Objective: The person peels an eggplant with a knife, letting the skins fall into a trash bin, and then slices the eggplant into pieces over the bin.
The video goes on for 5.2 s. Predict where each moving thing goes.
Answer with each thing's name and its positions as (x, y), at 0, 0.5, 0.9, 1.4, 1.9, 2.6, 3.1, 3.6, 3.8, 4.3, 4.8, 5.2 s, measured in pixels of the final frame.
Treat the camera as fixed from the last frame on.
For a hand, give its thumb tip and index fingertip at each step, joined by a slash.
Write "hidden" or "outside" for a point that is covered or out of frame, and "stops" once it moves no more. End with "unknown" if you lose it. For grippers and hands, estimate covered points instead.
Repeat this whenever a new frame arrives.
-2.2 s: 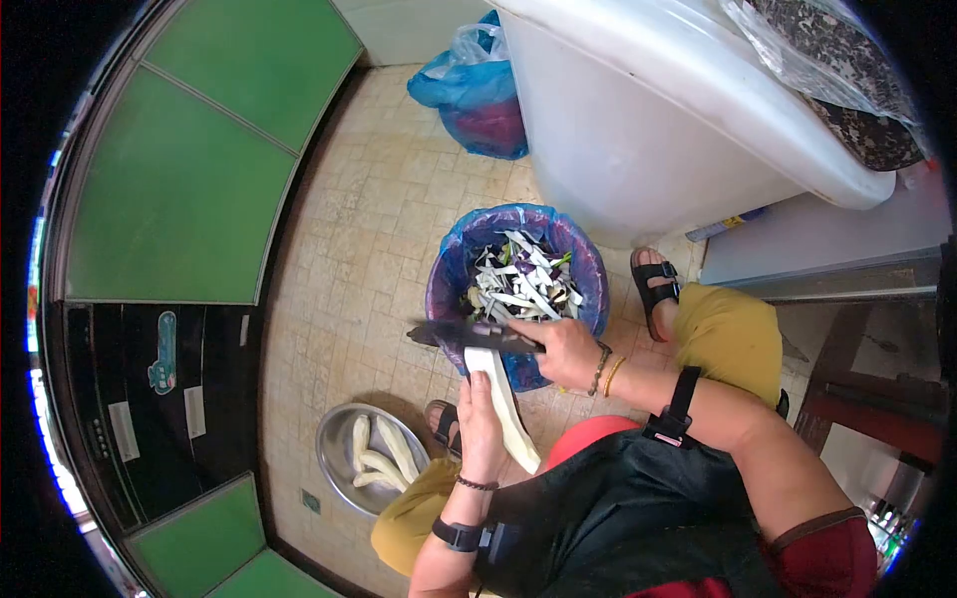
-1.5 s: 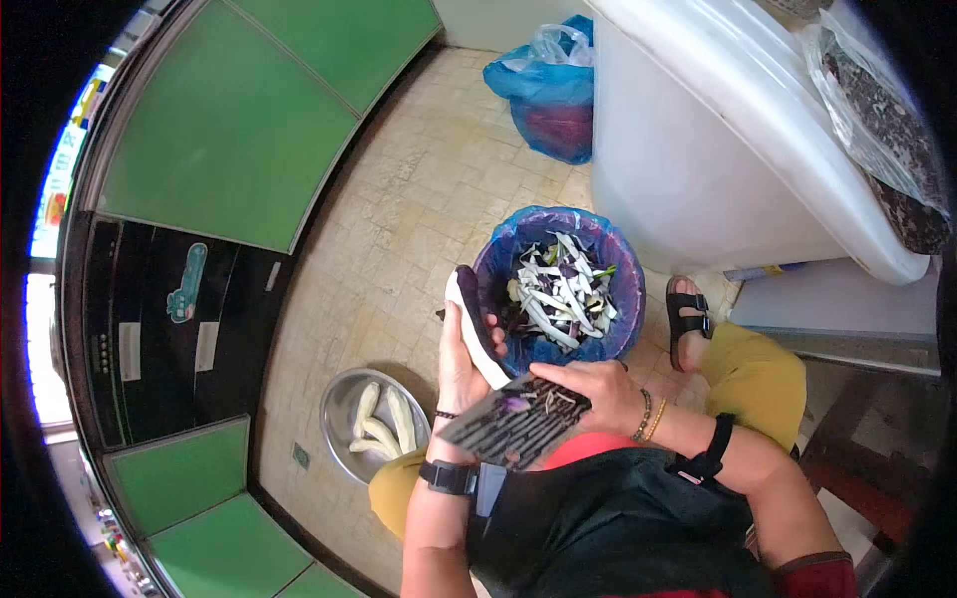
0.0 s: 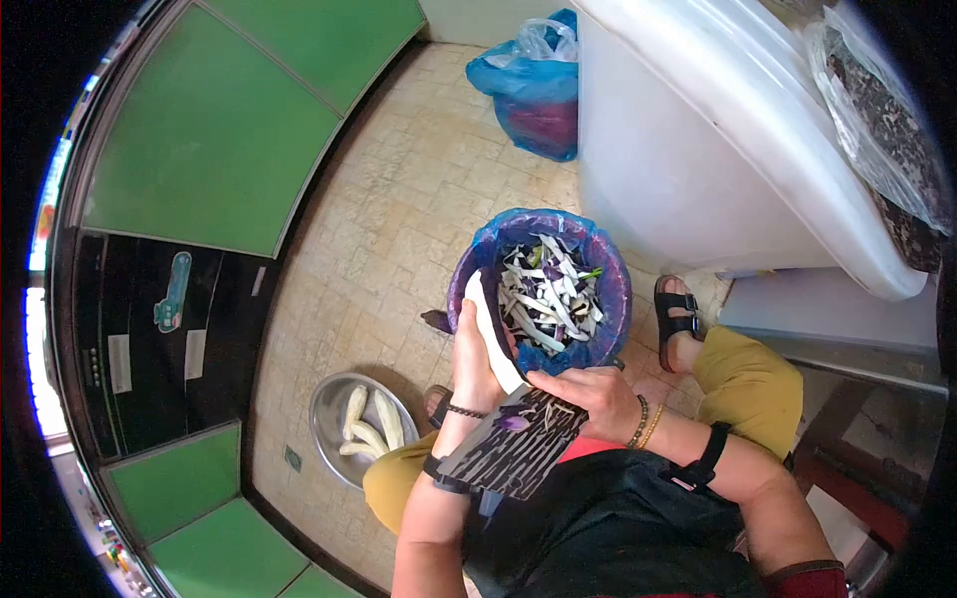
long partly peeled eggplant: (492, 338) (498, 339) (508, 339) (512, 349) (525, 388) (520, 368) (542, 386) (541, 385) (517, 381) (538, 397) (534, 390) (529, 399)
dark patterned cleaver: (516, 440) (509, 421) (511, 404) (511, 378) (502, 345) (487, 380) (503, 359) (535, 324) (525, 317) (490, 359) stops
left hand: (461, 298)/(499, 318) (469, 304)/(507, 326) (479, 306)/(524, 315) (479, 325)/(509, 310) (506, 340)/(520, 338) (487, 337)/(508, 348) (512, 349)/(520, 344) (509, 350)/(526, 352) (491, 351)/(520, 357) (514, 355)/(526, 346) (524, 367)/(522, 354) (517, 374)/(516, 359)
right hand: (550, 423)/(531, 373) (552, 407)/(538, 358) (561, 397)/(543, 344) (562, 381)/(547, 331) (567, 366)/(550, 323) (536, 383)/(523, 336) (551, 365)/(534, 327) (553, 343)/(544, 321) (547, 352)/(539, 325) (547, 369)/(537, 324) stops

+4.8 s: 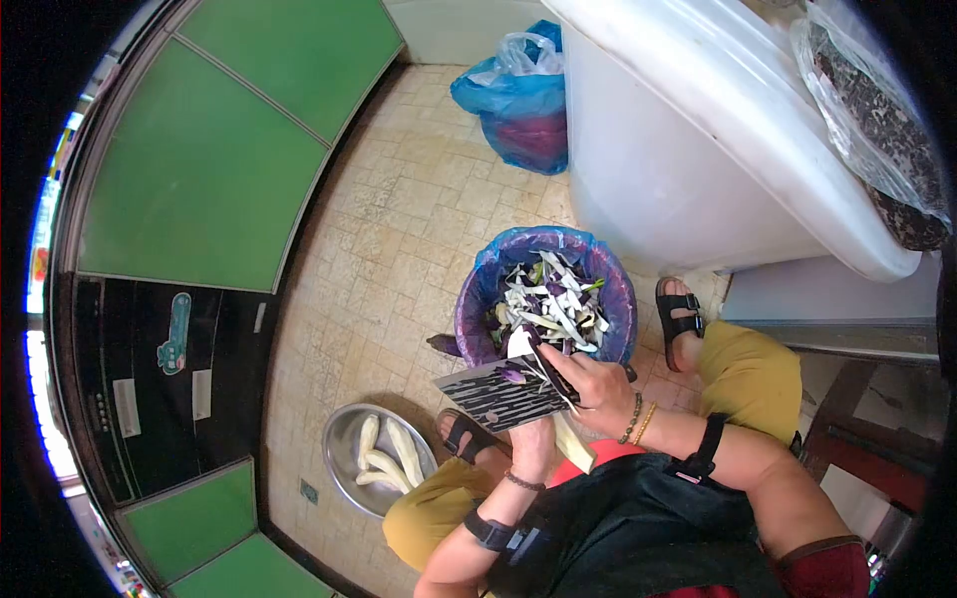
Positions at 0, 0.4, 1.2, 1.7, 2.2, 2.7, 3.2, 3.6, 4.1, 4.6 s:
long partly peeled eggplant: (550, 407) (546, 415) (526, 432) (531, 433) (534, 418) (467, 359) (494, 338) (502, 338) stops
dark patterned cleaver: (504, 393) (502, 388) (516, 351) (491, 392) (561, 336) (524, 427) (543, 456) (546, 455) (544, 448) (550, 439)
left hand: (538, 385)/(534, 373) (532, 392)/(529, 378) (515, 412)/(516, 402) (518, 402)/(512, 390) (516, 393)/(524, 390) (439, 345)/(476, 343) (455, 304)/(498, 316) (470, 302)/(500, 308) (470, 309)/(503, 322) (477, 315)/(504, 325)
right hand: (557, 390)/(545, 343) (554, 387)/(541, 343) (558, 381)/(541, 351) (548, 395)/(537, 357) (582, 358)/(567, 340) (566, 423)/(540, 379) (572, 430)/(547, 390) (573, 424)/(552, 386) (572, 413)/(555, 371) (576, 407)/(559, 367)

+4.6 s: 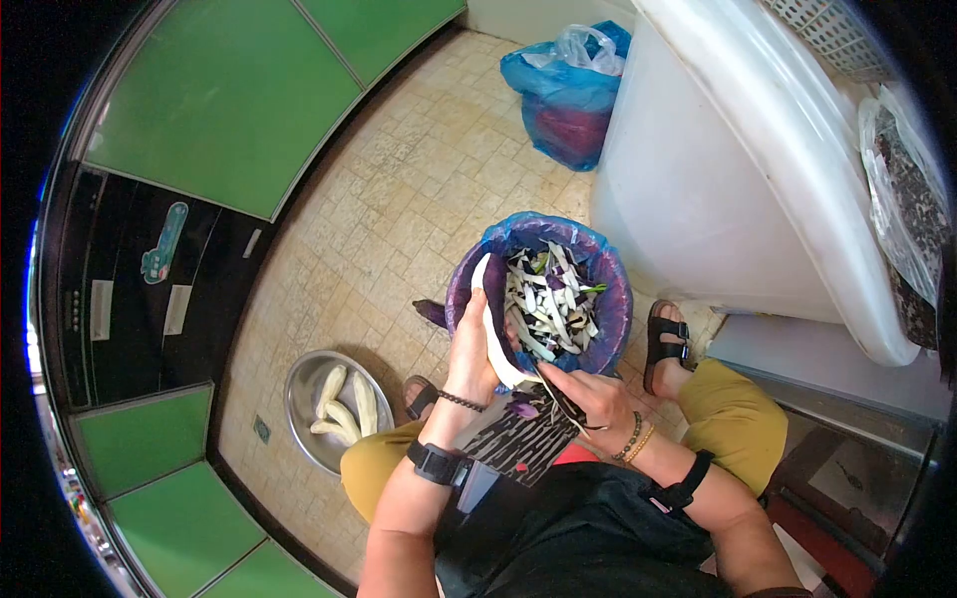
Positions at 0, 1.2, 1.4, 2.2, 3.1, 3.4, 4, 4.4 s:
long partly peeled eggplant: (495, 323) (504, 326) (519, 334) (514, 327) (514, 341) (520, 342) (524, 355) (522, 371)
dark patterned cleaver: (520, 432) (511, 409) (522, 370) (506, 406) (509, 394) (503, 388) (507, 377) (503, 367)
left hand: (475, 289)/(499, 305) (478, 293)/(514, 311) (492, 298)/(533, 292) (494, 300)/(531, 307) (496, 313)/(533, 320) (496, 320)/(531, 333) (494, 336)/(517, 344) (505, 356)/(516, 350)
right hand: (554, 406)/(547, 361) (555, 405)/(550, 356) (568, 387)/(557, 342) (551, 400)/(547, 347) (554, 392)/(542, 346) (551, 389)/(546, 339) (559, 376)/(553, 328) (557, 376)/(550, 328)

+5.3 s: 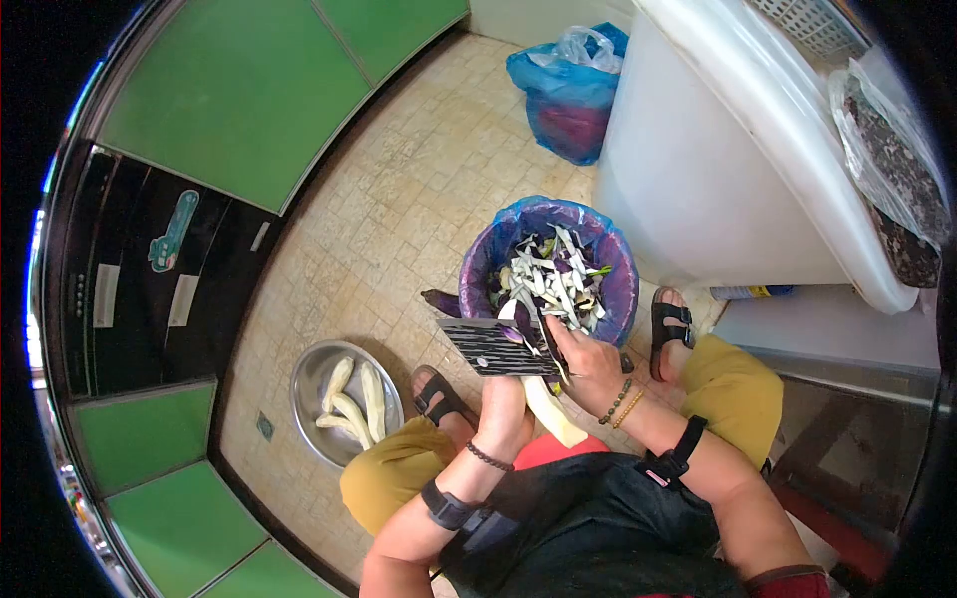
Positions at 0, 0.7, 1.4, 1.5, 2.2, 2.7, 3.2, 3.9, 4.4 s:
long partly peeled eggplant: (532, 380) (513, 380) (535, 369) (537, 364) (483, 292) (490, 279) (483, 283) (488, 287) (495, 291)
dark patterned cleaver: (498, 345) (533, 291) (504, 346) (505, 341) (532, 358) (520, 409) (513, 411) (515, 403) (521, 384)
left hand: (507, 342)/(531, 343) (495, 343)/(521, 352) (511, 329)/(530, 328) (513, 328)/(529, 325) (459, 261)/(497, 273) (458, 252)/(499, 255) (445, 254)/(485, 259) (453, 259)/(492, 267) (470, 262)/(502, 277)
right hand: (555, 359)/(552, 315) (554, 352)/(553, 341) (561, 357)/(555, 309) (566, 353)/(560, 302) (561, 367)/(553, 310) (556, 398)/(548, 334) (548, 397)/(539, 333) (548, 398)/(545, 325) (564, 378)/(552, 321)

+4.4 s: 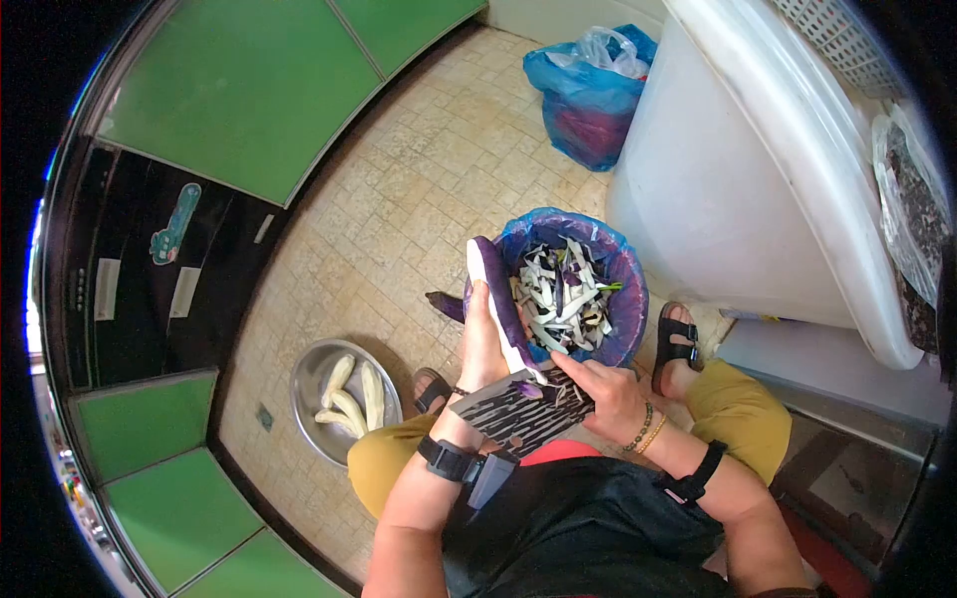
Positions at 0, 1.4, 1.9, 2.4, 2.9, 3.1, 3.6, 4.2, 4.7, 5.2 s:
long partly peeled eggplant: (501, 311) (532, 313) (526, 315) (531, 316) (538, 343) (514, 307) (529, 312) (522, 321) (515, 315) (532, 325)
dark patterned cleaver: (522, 410) (528, 424) (526, 395) (521, 405) (532, 349) (511, 413) (511, 405) (506, 384) (501, 398) (508, 375)
left hand: (477, 279)/(509, 296) (514, 276)/(554, 298) (516, 287)/(549, 290) (523, 291)/(555, 294) (503, 312)/(534, 314) (504, 285)/(538, 295) (519, 286)/(557, 301) (504, 298)/(541, 308) (501, 307)/(531, 319) (507, 305)/(546, 324)
right hand: (566, 404)/(558, 348) (564, 422)/(566, 358) (582, 388)/(569, 338) (580, 396)/(563, 344) (580, 373)/(576, 322) (559, 399)/(546, 347) (570, 392)/(559, 341) (563, 385)/(555, 332) (560, 391)/(544, 338) (568, 379)/(564, 323)

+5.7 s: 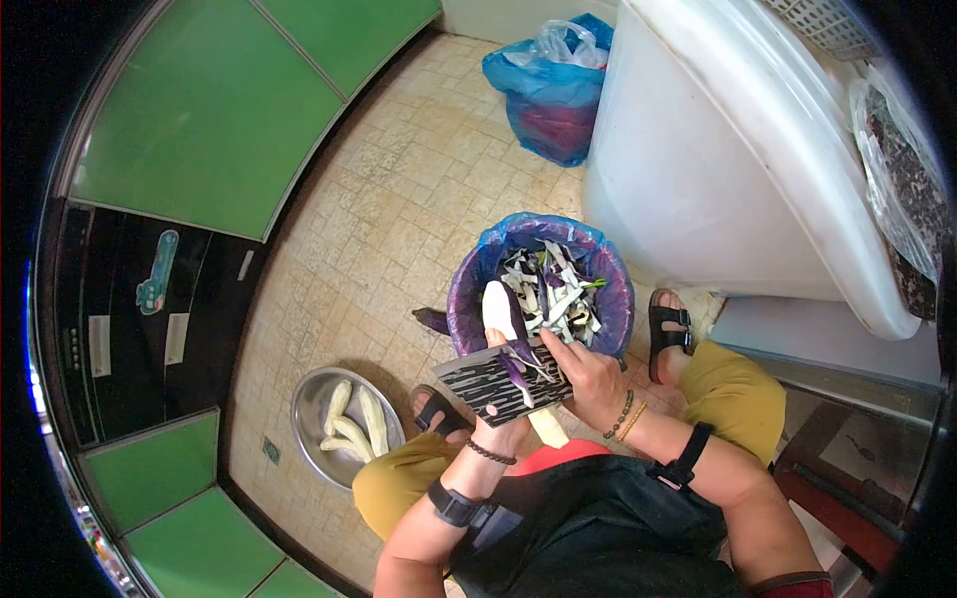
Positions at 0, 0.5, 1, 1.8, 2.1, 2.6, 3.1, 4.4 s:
long partly peeled eggplant: (516, 356) (529, 379) (545, 410) (540, 398) (531, 395) (526, 410) (517, 405) (483, 332)
dark patterned cleaver: (504, 380) (503, 353) (528, 310) (499, 367) (493, 371) (504, 334) (507, 308) (502, 434)
left hand: (491, 333)/(510, 343) (513, 350)/(532, 343) (522, 370)/(558, 384) (517, 366)/(538, 361) (501, 357)/(527, 357) (507, 365)/(532, 377) (494, 368)/(525, 380) (450, 306)/(497, 321)
right hand: (558, 380)/(548, 326) (563, 369)/(555, 319) (573, 352)/(568, 322) (560, 367)/(548, 324) (562, 378)/(543, 325) (572, 361)/(557, 318) (559, 349)/(551, 325) (538, 424)/(535, 360)

